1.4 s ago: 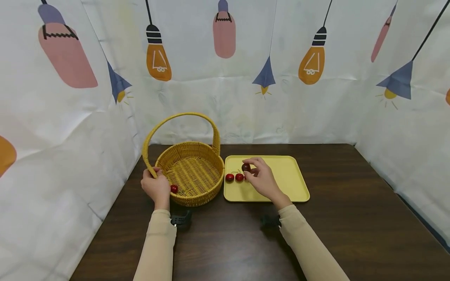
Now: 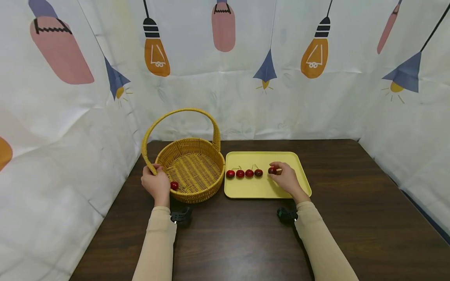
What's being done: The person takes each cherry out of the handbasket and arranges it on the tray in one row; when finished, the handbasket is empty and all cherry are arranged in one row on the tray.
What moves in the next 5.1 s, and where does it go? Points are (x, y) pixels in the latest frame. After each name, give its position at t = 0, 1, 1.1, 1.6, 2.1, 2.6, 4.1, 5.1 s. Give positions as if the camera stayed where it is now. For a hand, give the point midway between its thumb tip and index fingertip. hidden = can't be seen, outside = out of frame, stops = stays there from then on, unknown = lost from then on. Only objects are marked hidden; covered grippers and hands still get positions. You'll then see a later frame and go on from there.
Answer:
red cherry: (174, 186) (174, 186) (174, 186) (174, 186) (174, 186) (174, 186) hidden (183, 178)
right hand: (263, 171) (261, 173) (260, 173) (263, 171) (240, 167) (197, 173) (168, 191) (172, 181)

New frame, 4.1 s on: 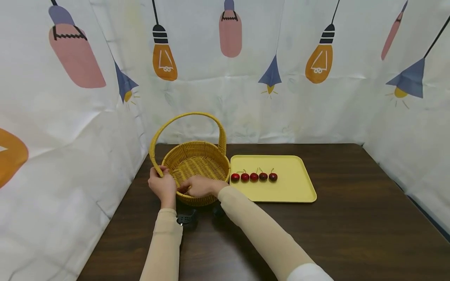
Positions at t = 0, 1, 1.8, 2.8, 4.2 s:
red cherry: hidden (189, 181) (222, 172) (282, 165) (282, 177)
right hand: (174, 194) (178, 183) (212, 173) (275, 165) (277, 176)

